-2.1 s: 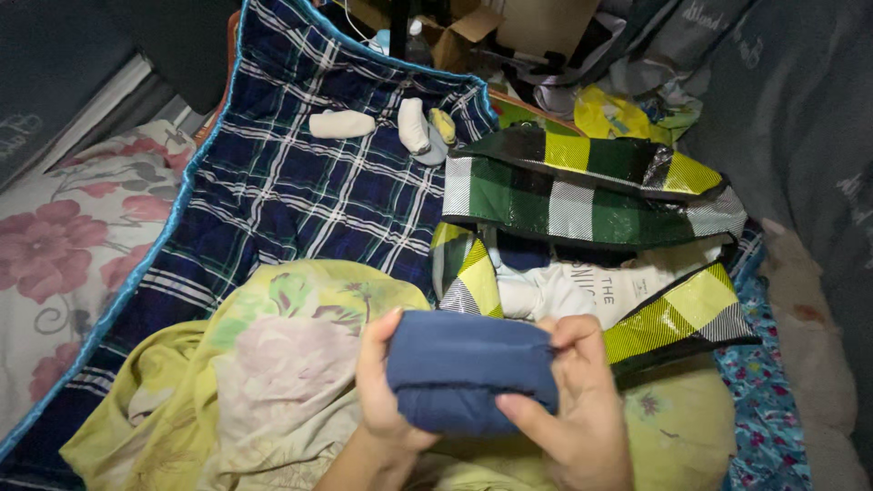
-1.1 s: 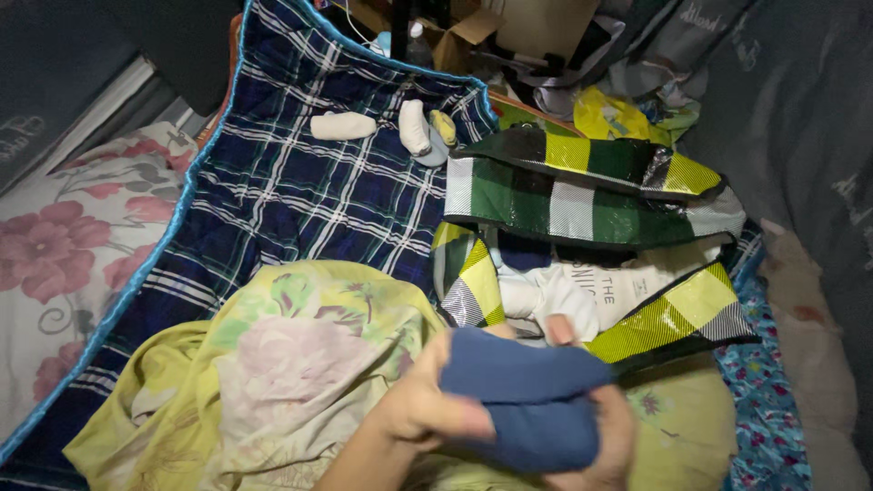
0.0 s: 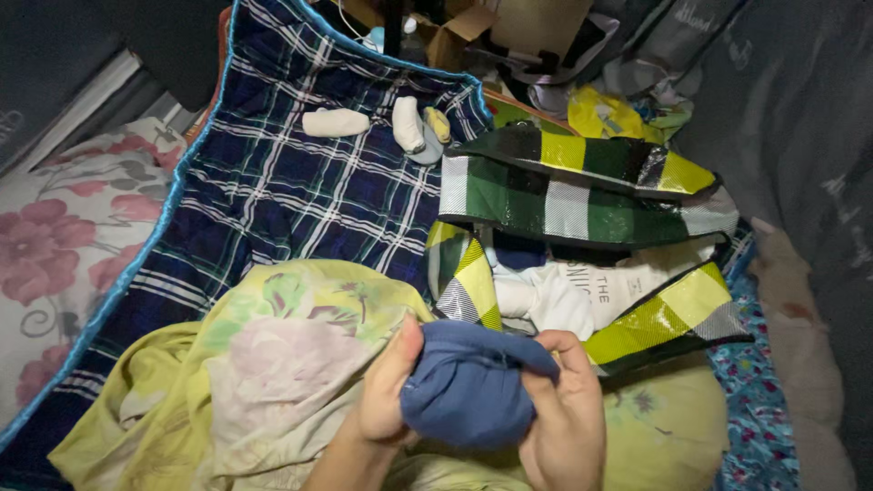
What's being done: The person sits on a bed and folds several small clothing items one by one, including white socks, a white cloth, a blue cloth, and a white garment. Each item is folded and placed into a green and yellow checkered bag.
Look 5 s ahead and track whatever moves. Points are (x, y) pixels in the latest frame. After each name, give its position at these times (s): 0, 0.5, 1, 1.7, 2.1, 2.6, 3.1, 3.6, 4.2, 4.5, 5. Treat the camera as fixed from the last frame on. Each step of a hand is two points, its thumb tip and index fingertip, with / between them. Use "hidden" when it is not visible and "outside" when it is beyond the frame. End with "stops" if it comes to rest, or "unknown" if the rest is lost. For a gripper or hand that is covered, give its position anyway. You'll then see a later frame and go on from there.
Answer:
blue cloth: (473, 385) (571, 401) (509, 396) (520, 380) (503, 367) (498, 375) (509, 355) (518, 380) (508, 409) (608, 322) (638, 283)
left hand: (404, 323)/(471, 337) (514, 384)/(533, 356) (496, 324)/(519, 340) (441, 311)/(456, 343) (425, 288)/(438, 319) (431, 280)/(440, 307) (492, 326)/(482, 271) (447, 322)/(486, 341) (491, 357)/(479, 342) (529, 284)/(542, 271) (571, 195)/(621, 158)
right hand: (527, 361)/(536, 342) (648, 357)/(626, 336) (544, 411)/(556, 393) (577, 365)/(588, 331) (555, 368)/(572, 324) (568, 362)/(520, 350) (564, 429)/(544, 379) (612, 345)/(562, 349) (522, 427)/(513, 354) (616, 344)/(618, 304) (649, 289)/(662, 265)

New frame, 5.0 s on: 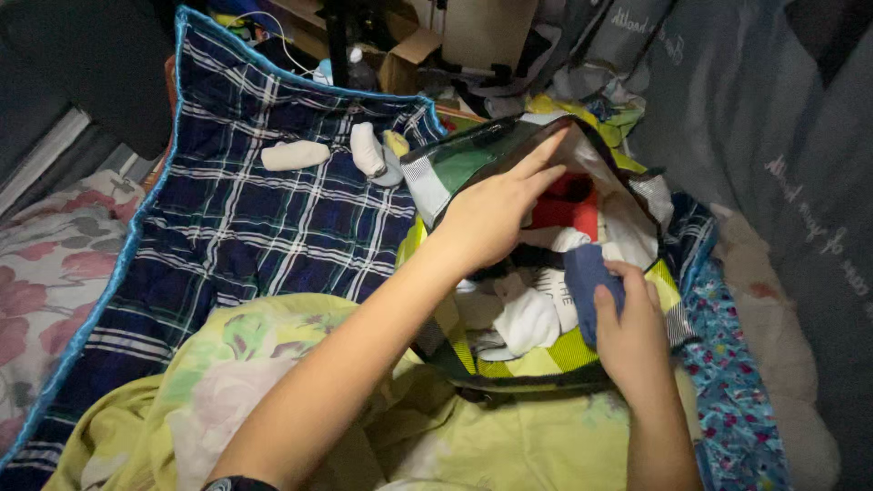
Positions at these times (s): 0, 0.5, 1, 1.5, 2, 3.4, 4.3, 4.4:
white underwear with grey waistband: (367, 150) (367, 150) (367, 150) (367, 150) (367, 150) (362, 152) (282, 252) (291, 260)
left hand: (515, 212)/(555, 174) (516, 224)/(534, 190) (515, 243)/(517, 224) (464, 279)/(464, 257) (461, 296)/(458, 290) (256, 219)/(286, 211) (279, 254)/(291, 221) (296, 258)/(300, 221)
right hand: (602, 294)/(612, 270) (580, 225)/(571, 171) (521, 235)/(547, 211) (520, 312)/(513, 269) (503, 313)/(490, 282) (351, 175)/(361, 168) (310, 295)/(312, 265) (308, 317)/(315, 284)

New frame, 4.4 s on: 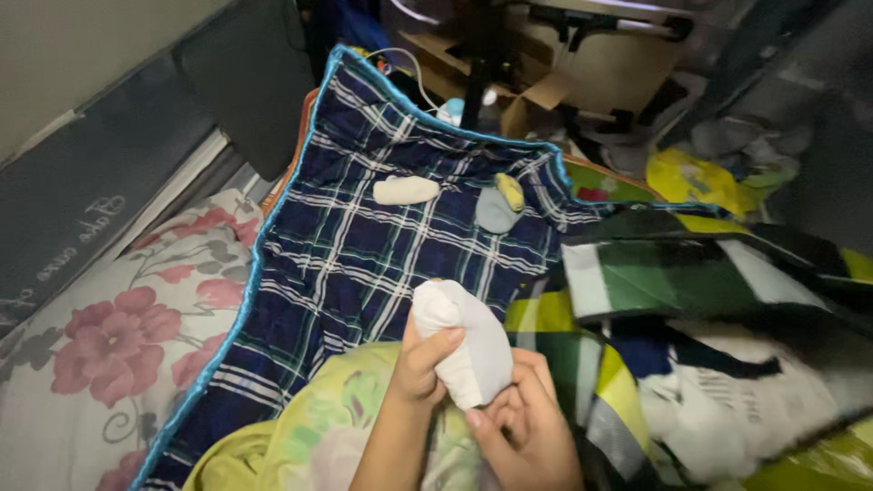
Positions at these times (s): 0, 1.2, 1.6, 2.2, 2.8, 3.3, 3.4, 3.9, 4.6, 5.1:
white underwear with grey waistband: (464, 341) outside outside outside (709, 490) (728, 464) (749, 480) outside (756, 363) (781, 382)
left hand: (462, 335)/(459, 289) outside/(705, 475) (747, 465)/(723, 443) outside (603, 451)/(579, 382) outside outside outside (696, 295)/(704, 277) (698, 332)/(744, 311)
right hand: (476, 406)/(480, 366) outside outside outside outside outside/(810, 487) outside outside outside outside

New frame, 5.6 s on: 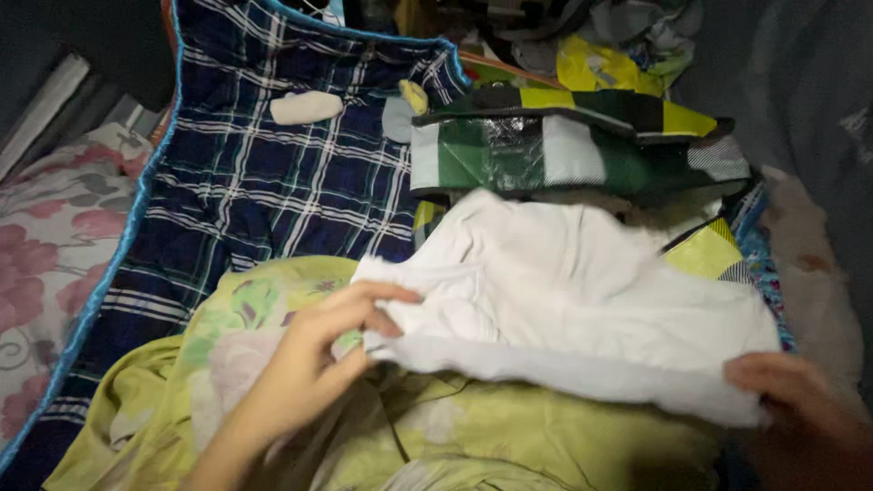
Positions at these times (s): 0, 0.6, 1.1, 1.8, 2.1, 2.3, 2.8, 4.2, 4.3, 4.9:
white underwear with grey waistband: (559, 303) (537, 320) (535, 325) (540, 326) (532, 321) (530, 326) (523, 325) (592, 391) (598, 399) (558, 358)
left hand: (375, 353)/(391, 338) (363, 365)/(371, 367) (407, 383)/(396, 352) (403, 340)/(387, 316) (403, 326)/(428, 321) (424, 381)/(426, 330) (410, 314)/(404, 317) (541, 320)/(600, 346) (538, 320)/(597, 342) (565, 391)/(590, 372)
right hand: (747, 406)/(744, 376) (743, 405)/(725, 401) (693, 413)/(693, 396) (697, 374)/(697, 353) (672, 369)/(661, 357) (643, 417)/(647, 360) (658, 383)/(652, 367) (540, 447)/(573, 488) (541, 486)/(543, 487) (576, 415)/(576, 406)

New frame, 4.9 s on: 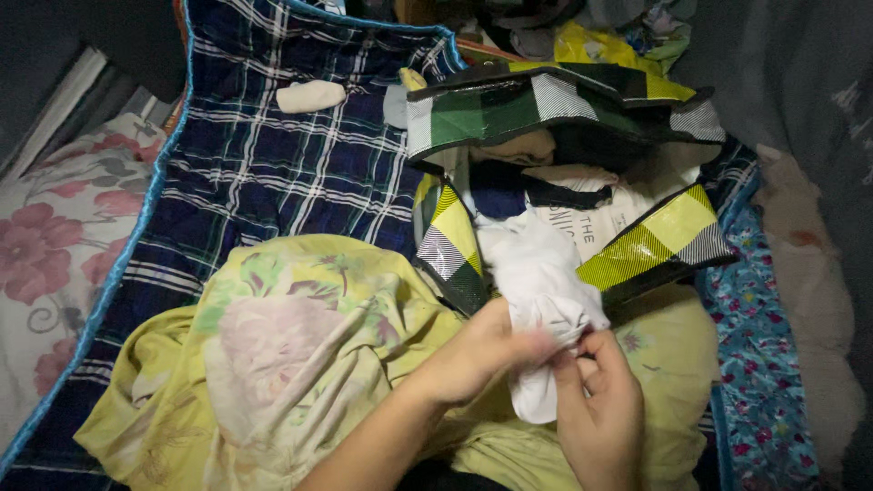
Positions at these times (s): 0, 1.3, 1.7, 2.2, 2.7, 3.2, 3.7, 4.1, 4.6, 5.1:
white underwear with grey waistband: (546, 311) (502, 336) (520, 344) (540, 321) (536, 313) (518, 309) (488, 330) (497, 327) (504, 316) (534, 365)
left hand: (549, 333)/(574, 319) (459, 276)/(481, 248) (502, 290)/(481, 249) (475, 303)/(497, 297) (509, 326)/(498, 282) (466, 274)/(464, 272) (467, 284)/(480, 260) (438, 276)/(483, 278) (473, 335)/(481, 279) (512, 320)/(523, 295)
right hand: (563, 367)/(564, 359) (585, 318)/(573, 288) (503, 365)/(526, 294) (582, 332)/(581, 293) (541, 352)/(567, 316) (532, 349)/(562, 312) (487, 365)/(507, 337) (562, 310)/(525, 292) (591, 323)/(581, 282) (667, 401)/(649, 366)

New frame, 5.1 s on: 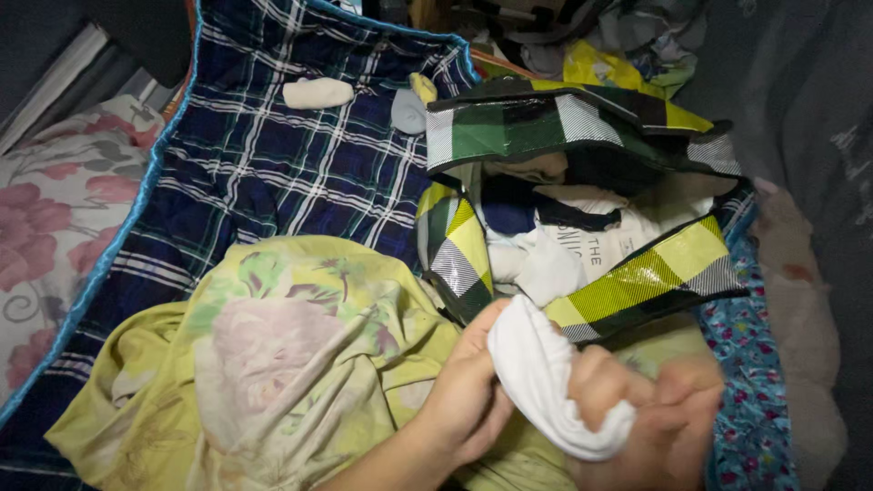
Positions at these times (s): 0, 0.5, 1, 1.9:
white underwear with grey waistband: (546, 382) (537, 374) (490, 331) (477, 327)
left hand: (525, 335)/(536, 311) (495, 315)/(517, 351) (432, 281)/(463, 325) (456, 281)/(485, 273)
right hand: (684, 429)/(662, 391) (657, 335)/(613, 337) (539, 330)/(546, 300) (468, 385)/(529, 351)

